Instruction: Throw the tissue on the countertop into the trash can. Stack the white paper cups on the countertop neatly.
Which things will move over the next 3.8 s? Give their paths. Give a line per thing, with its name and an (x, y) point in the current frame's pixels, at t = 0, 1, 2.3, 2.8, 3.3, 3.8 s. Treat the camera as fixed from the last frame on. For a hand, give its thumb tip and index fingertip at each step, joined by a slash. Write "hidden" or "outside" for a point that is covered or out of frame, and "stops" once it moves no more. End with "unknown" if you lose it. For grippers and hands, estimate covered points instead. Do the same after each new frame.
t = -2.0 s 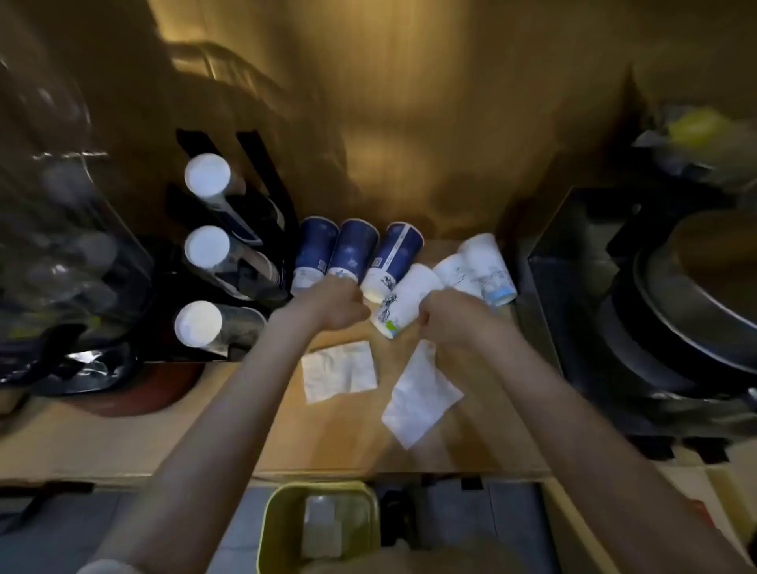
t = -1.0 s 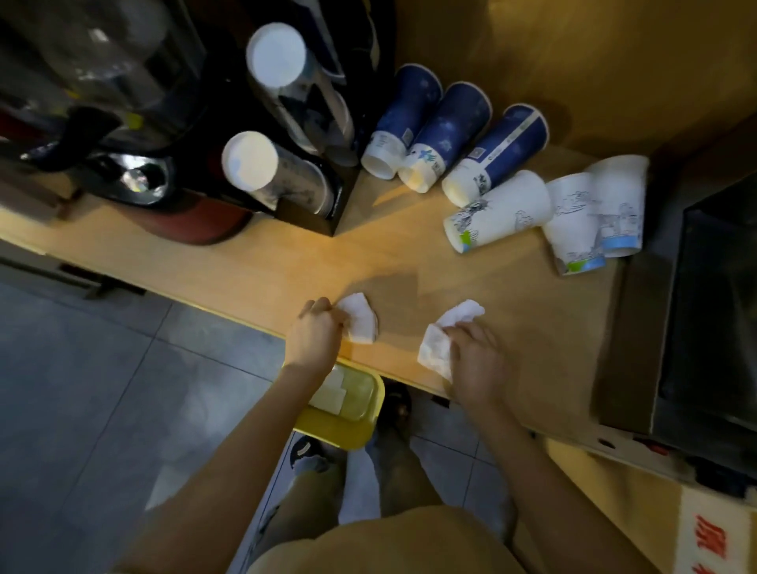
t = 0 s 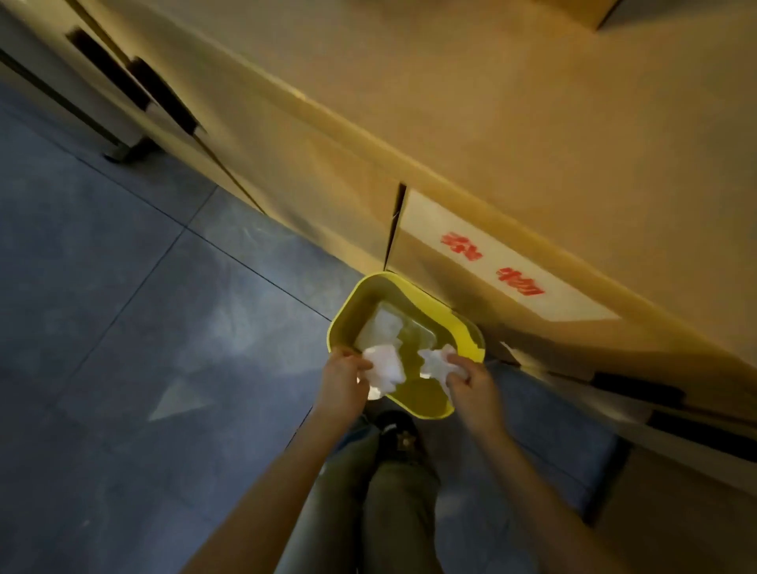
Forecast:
folded rectangular white tissue: (383, 368) (384, 321) hidden hidden hidden (690, 345)
crumpled white tissue: (440, 365) (405, 342) hidden hidden hidden (728, 370)
left hand: (361, 376)/(368, 363) (390, 338)/(387, 345) outside outside outside outside
right hand: (451, 376)/(446, 358) (414, 321)/(412, 335) outside outside outside outside

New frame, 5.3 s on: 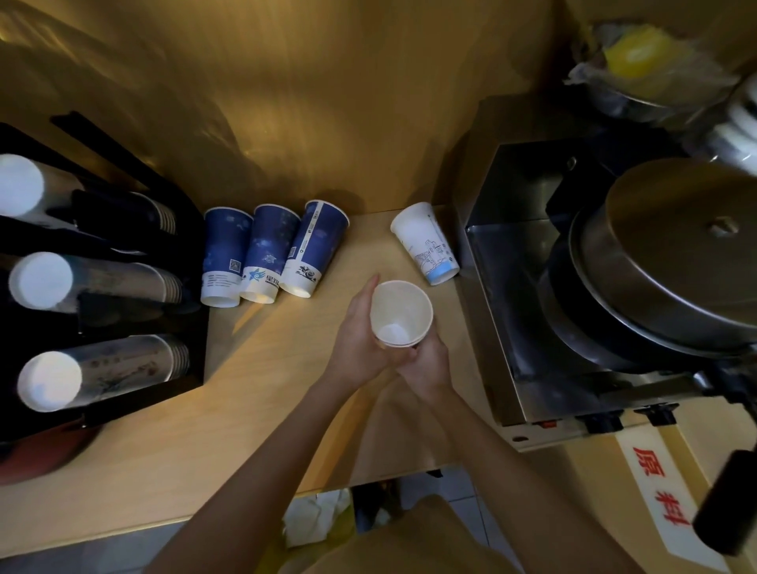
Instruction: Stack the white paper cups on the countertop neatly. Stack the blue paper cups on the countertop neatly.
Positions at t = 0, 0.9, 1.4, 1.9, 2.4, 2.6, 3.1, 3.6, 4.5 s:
white paper cup with green and blue base: (401, 343) hidden hidden hidden hidden hidden hidden hidden (412, 271)
white paper cup with light blue base: (425, 244) (419, 236) (415, 202) (393, 301) (406, 291) (432, 267) (440, 260) stops
left hand: (420, 353)/(374, 273) (414, 341)/(377, 276) (414, 338)/(378, 274) (415, 339)/(373, 280) (416, 329)/(387, 268) (445, 302)/(412, 238) (442, 299)/(414, 227) (306, 231)/(298, 231) (274, 279)/(247, 249)
right hand: (390, 351)/(409, 320) (426, 268)/(445, 244) (401, 236)/(430, 214) (377, 337)/(421, 265) (392, 313)/(421, 260) (415, 289)/(449, 237) (433, 269)/(459, 238) (356, 212)/(365, 203) (303, 245)/(314, 253)

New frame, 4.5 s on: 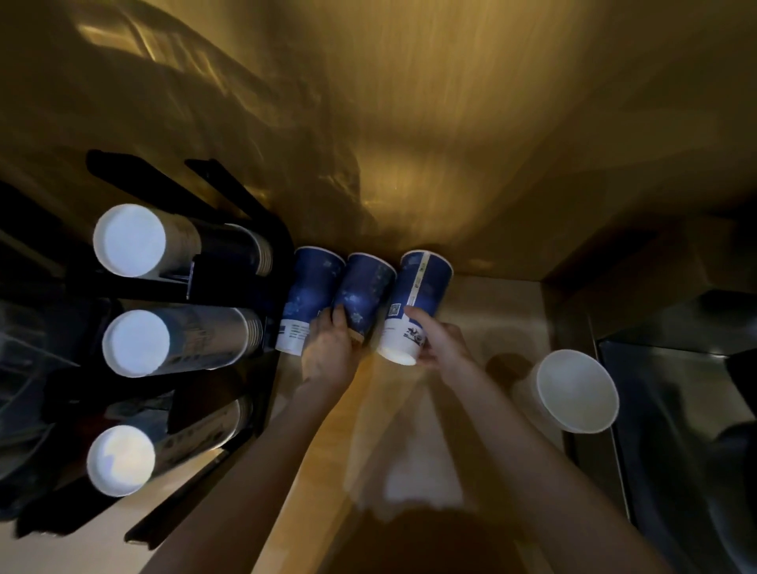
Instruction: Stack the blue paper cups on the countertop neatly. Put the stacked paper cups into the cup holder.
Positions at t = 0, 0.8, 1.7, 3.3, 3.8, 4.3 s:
blue paper cup with QR code: (307, 298) (307, 298) (307, 298) (450, 285) (447, 305) (444, 322)
blue paper cup with star logo: (361, 295) (364, 238) (440, 326) (452, 348) hidden hidden
blue paper cup with white stripe: (414, 305) (435, 335) (433, 363) (443, 366) (438, 363) (433, 361)
left hand: (358, 342)/(336, 301) (407, 311)/(348, 254) (464, 359)/(420, 287) (482, 348)/(430, 292) unknown
right hand: (401, 315)/(409, 325) (410, 374)/(446, 333) (422, 370)/(443, 342) (437, 352)/(432, 350) unknown

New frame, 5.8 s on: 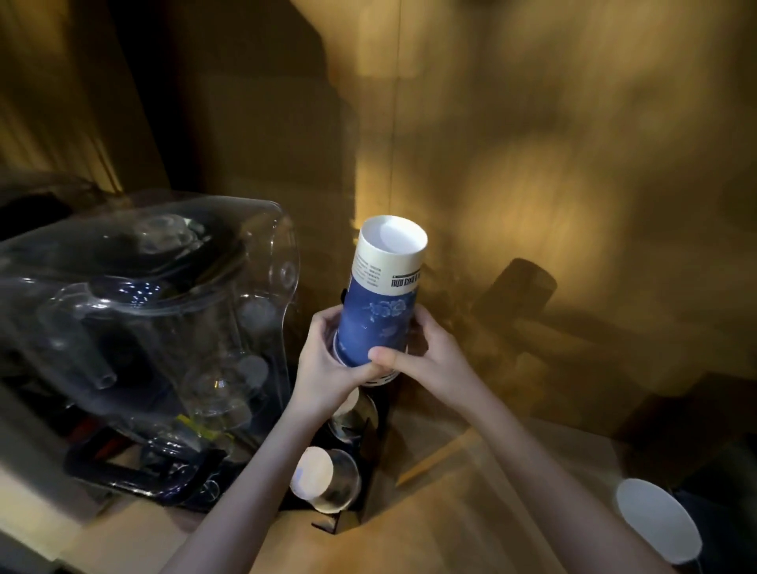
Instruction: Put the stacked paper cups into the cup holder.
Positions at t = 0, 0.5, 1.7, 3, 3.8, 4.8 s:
white paper cup with green and blue base: hidden hidden hidden (661, 560) (548, 447) (268, 459)
white paper cup with light blue base: (658, 520) (658, 520) (658, 520) (662, 518) (558, 506) hidden
blue paper cup with white stripe: (380, 296) (360, 283) (362, 327) (367, 334) stops
left hand: (394, 367)/(358, 310) (371, 284)/(339, 231) (377, 337)/(352, 296) (627, 504)/(600, 521) (540, 466)/(532, 481) (278, 514)/(281, 401)
right hand: (368, 355)/(389, 300) (350, 330)/(377, 281) (372, 340)/(377, 304) (698, 546)/(706, 555) (591, 510)/(580, 482) (268, 515)/(325, 436)

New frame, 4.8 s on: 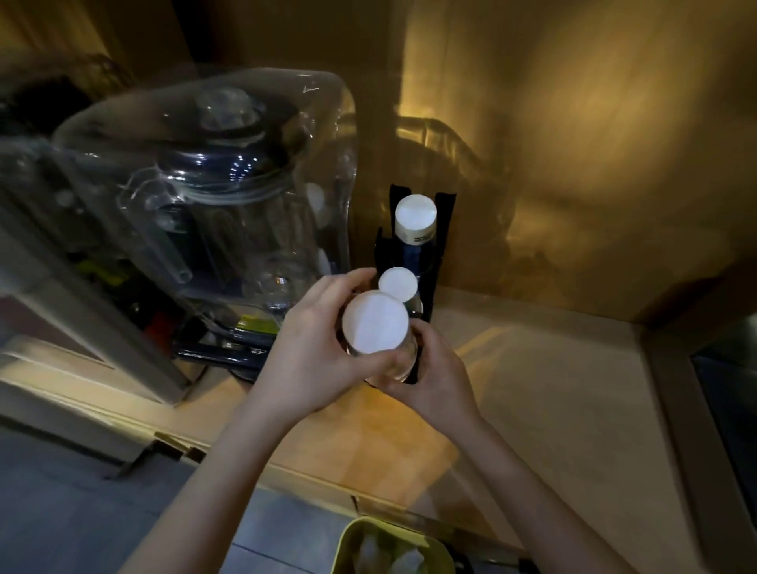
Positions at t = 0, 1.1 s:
white paper cup with green and blue base: (377, 325) (386, 348)
left hand: (407, 361)/(383, 275) (396, 365)/(379, 319)
right hand: (367, 377)/(402, 316) (397, 357)/(395, 334)

